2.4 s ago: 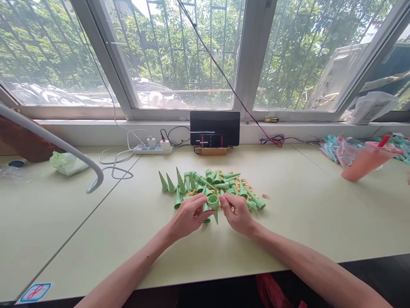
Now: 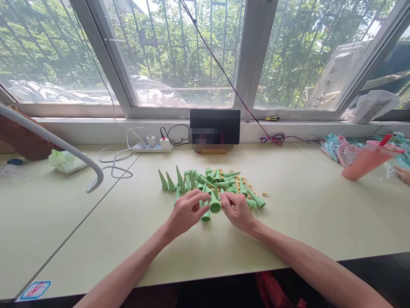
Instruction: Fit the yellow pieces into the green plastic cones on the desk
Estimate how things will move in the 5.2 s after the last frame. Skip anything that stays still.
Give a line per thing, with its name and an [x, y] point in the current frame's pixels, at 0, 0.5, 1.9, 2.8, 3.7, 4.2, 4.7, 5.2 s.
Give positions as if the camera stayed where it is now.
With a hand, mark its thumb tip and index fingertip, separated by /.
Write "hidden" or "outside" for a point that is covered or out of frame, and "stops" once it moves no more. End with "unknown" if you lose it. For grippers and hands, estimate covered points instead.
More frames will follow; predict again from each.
green plastic cone: [215, 204] [214, 205] [213, 204] [215, 203] [212, 209] stops
left hand: [207, 202]/[210, 201] [210, 200]/[205, 220] [216, 214]/[208, 214] [204, 199]/[202, 214] [208, 202]/[204, 223] [211, 204]/[194, 217] [213, 210]/[202, 218] [213, 212]/[198, 218]

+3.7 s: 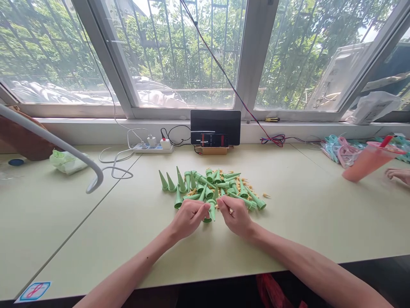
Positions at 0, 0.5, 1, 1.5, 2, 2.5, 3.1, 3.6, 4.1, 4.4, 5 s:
left hand: [209, 203]/[204, 224] [212, 205]/[194, 218] [214, 211]/[203, 219] [214, 213]/[199, 219] [213, 214]/[203, 221] [213, 213]/[209, 216] [212, 212]/[210, 217] [211, 212]/[215, 214] [210, 212]/[220, 208] [209, 213]/[221, 206] [203, 209]/[221, 206]

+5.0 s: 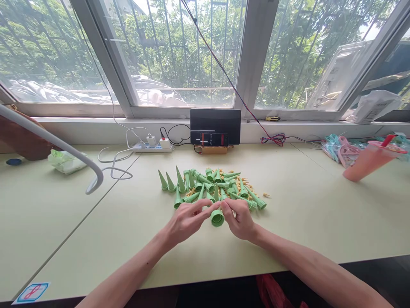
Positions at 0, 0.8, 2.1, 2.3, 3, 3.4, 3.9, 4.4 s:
green plastic cone: [217, 216] [219, 220] [214, 209] stops
left hand: [203, 209]/[221, 205] [210, 217]/[224, 211] [214, 204]/[202, 231] [213, 206]/[203, 230] [217, 214]/[207, 225] [217, 218]/[203, 223] [217, 218]/[214, 217] [215, 217]/[215, 214]

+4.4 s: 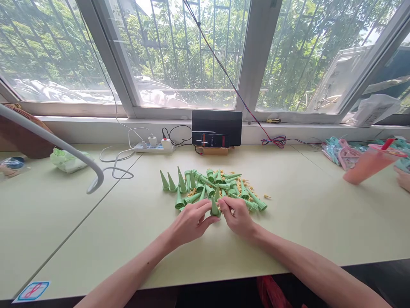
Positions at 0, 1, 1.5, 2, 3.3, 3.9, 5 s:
left hand: [216, 218]/[216, 214] [209, 209]/[220, 202] [203, 204]/[204, 217] [214, 206]/[211, 230] [216, 211]/[206, 223] [215, 215]/[207, 222] [210, 211]/[220, 207]

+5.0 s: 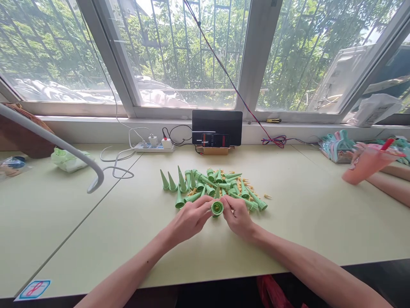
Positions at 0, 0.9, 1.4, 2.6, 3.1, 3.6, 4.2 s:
left hand: [210, 210]/[221, 207] [208, 202]/[215, 193] [214, 207]/[201, 223] [218, 218]/[205, 221] [218, 218]/[210, 219] [215, 218]/[217, 212] [213, 214]/[219, 207]

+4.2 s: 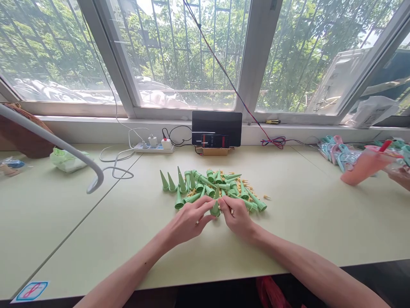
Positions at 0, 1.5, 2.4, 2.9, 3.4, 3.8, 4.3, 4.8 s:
left hand: [212, 215]/[219, 208] [212, 203]/[209, 213] [218, 215]/[201, 217] [213, 208]/[213, 207] [212, 204]/[202, 220] [213, 202]/[205, 220] [215, 205]/[207, 222] [215, 205]/[210, 226]
right hand: [220, 201]/[228, 213] [226, 196]/[232, 211] [222, 199]/[228, 213] [221, 200]/[224, 214] [219, 202]/[227, 215] [217, 205]/[226, 216] [211, 214]/[223, 221] [210, 214]/[223, 222]

